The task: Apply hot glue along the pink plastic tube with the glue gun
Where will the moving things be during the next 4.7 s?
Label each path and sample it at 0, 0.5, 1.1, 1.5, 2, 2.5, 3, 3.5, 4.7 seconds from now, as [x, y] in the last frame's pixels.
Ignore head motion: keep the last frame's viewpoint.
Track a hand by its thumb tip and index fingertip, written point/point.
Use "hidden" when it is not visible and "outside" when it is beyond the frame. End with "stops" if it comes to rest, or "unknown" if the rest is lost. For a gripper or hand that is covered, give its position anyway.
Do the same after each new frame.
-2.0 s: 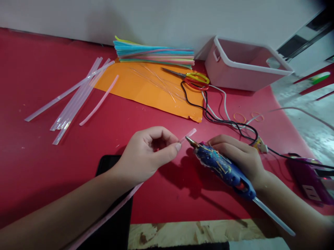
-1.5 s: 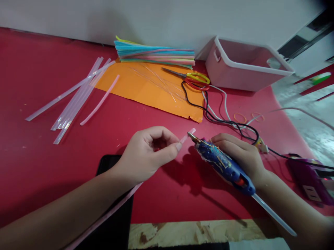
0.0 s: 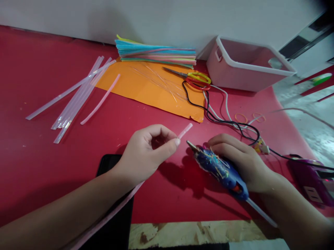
long pink plastic tube: [134, 191] [139, 194] [185, 222] [223, 219] [241, 122] [172, 71] [129, 65] [148, 39] [148, 61]
blue hot glue gun: [221, 170] [207, 149] [214, 153] [214, 153] [214, 153] [214, 153] [200, 147] [226, 161] [227, 164]
left hand: [181, 140]/[174, 145] [182, 137]/[175, 142] [188, 145]/[175, 148] [188, 147]/[169, 139] [203, 177]/[194, 168] [178, 132]/[169, 135] [168, 122]/[166, 121] [174, 127]/[166, 128] [185, 137]/[172, 136]
right hand: [210, 163]/[208, 159] [223, 146]/[211, 138] [204, 170]/[200, 172] [200, 162]/[200, 176] [202, 145]/[200, 155] [259, 107]/[231, 114] [216, 148]/[201, 140] [225, 169]/[208, 164] [223, 173]/[210, 168]

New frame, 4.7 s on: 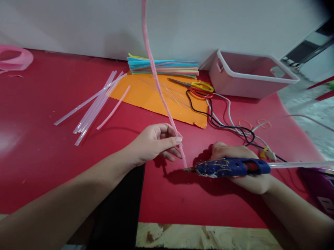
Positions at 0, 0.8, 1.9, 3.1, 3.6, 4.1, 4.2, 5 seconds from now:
long pink plastic tube: [156, 78] [161, 81] [162, 82] [175, 82] [184, 80] [193, 76] [192, 76] [198, 77]
left hand: [189, 142]/[176, 140] [185, 144]/[178, 142] [187, 146]/[179, 144] [191, 152]/[180, 150] [193, 156]/[178, 148] [194, 159]/[178, 150] [195, 159]/[178, 150] [193, 162]/[180, 153]

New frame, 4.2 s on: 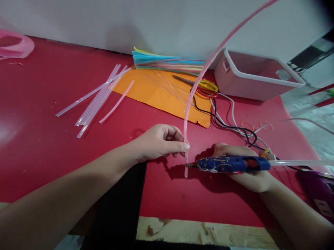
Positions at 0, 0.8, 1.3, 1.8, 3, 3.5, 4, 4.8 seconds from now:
long pink plastic tube: [202, 72] [208, 73] [209, 74] [215, 75] [213, 75] [176, 76] [183, 78] [184, 78]
blue hot glue gun: [230, 165] [230, 163] [232, 162] [232, 162] [233, 162] [237, 165] [234, 166] [233, 166]
left hand: [199, 156]/[182, 147] [197, 159]/[184, 150] [197, 163]/[186, 153] [199, 164]/[186, 153] [198, 163]/[186, 154] [194, 139]/[180, 135] [198, 142]/[181, 137] [195, 144]/[181, 139]
right hand: [226, 171]/[214, 167] [225, 169]/[213, 166] [226, 168]/[213, 165] [225, 167]/[214, 167] [224, 167]/[215, 166] [231, 172]/[218, 170] [231, 175]/[218, 171] [228, 174]/[217, 171]

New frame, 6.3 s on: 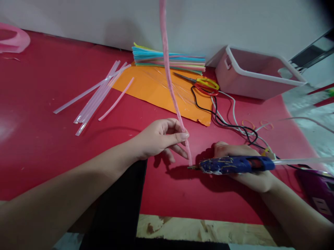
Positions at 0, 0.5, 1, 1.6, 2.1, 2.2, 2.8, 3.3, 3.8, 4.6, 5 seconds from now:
long pink plastic tube: [168, 73] [172, 72] [172, 72] [173, 73] [176, 73] [176, 73] [178, 73] [176, 74] [176, 74] [179, 74] [174, 75]
blue hot glue gun: [233, 165] [233, 165] [232, 163] [231, 161] [231, 160] [231, 160] [231, 160] [231, 159] stops
left hand: [198, 140]/[183, 136] [188, 135]/[181, 133] [192, 136]/[181, 133] [192, 136]/[181, 133] [192, 137]/[181, 134] [192, 137]/[181, 134] [190, 136]/[181, 135] [190, 137]/[182, 136] [191, 137]/[182, 136] [191, 138]/[183, 137] [194, 139]/[184, 137]
right hand: [232, 174]/[217, 170] [229, 171]/[218, 168] [228, 169]/[219, 167] [224, 166]/[217, 165] [226, 166]/[217, 164] stops

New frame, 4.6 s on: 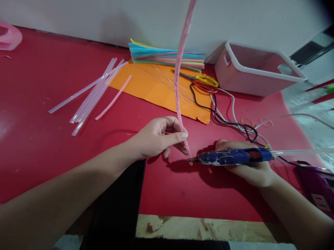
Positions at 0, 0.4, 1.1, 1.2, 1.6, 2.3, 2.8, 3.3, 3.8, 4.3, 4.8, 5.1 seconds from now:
long pink plastic tube: [177, 71] [172, 71] [177, 71] [173, 71] [174, 69] [179, 71] [183, 72] [179, 72] [178, 72] [180, 72] [181, 73] [185, 72]
left hand: [190, 137]/[182, 136] [193, 138]/[183, 136] [197, 139]/[183, 136] [194, 139]/[183, 136] [197, 140]/[183, 137] [195, 141]/[184, 138] [188, 139]/[183, 139] [186, 136]/[182, 137] [188, 138]/[183, 138] [192, 141]/[183, 140] stops

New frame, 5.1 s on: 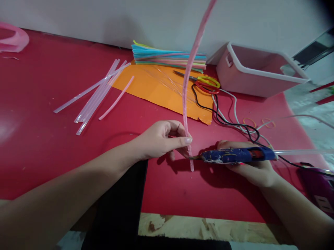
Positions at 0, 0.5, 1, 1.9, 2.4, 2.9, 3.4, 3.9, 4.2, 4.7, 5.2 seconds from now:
long pink plastic tube: [187, 74] [198, 75] [196, 74] [203, 72] [174, 72] [169, 71] [173, 72] [170, 73] [171, 73] [171, 73] [174, 73]
left hand: [195, 143]/[186, 142] [197, 148]/[185, 144] [193, 146]/[186, 145] [191, 142]/[185, 142] [187, 133]/[180, 132] [188, 132]/[179, 129] [188, 133]/[180, 130] [191, 134]/[180, 130] [189, 135]/[181, 131] [191, 135]/[181, 131] [192, 135]/[181, 132]

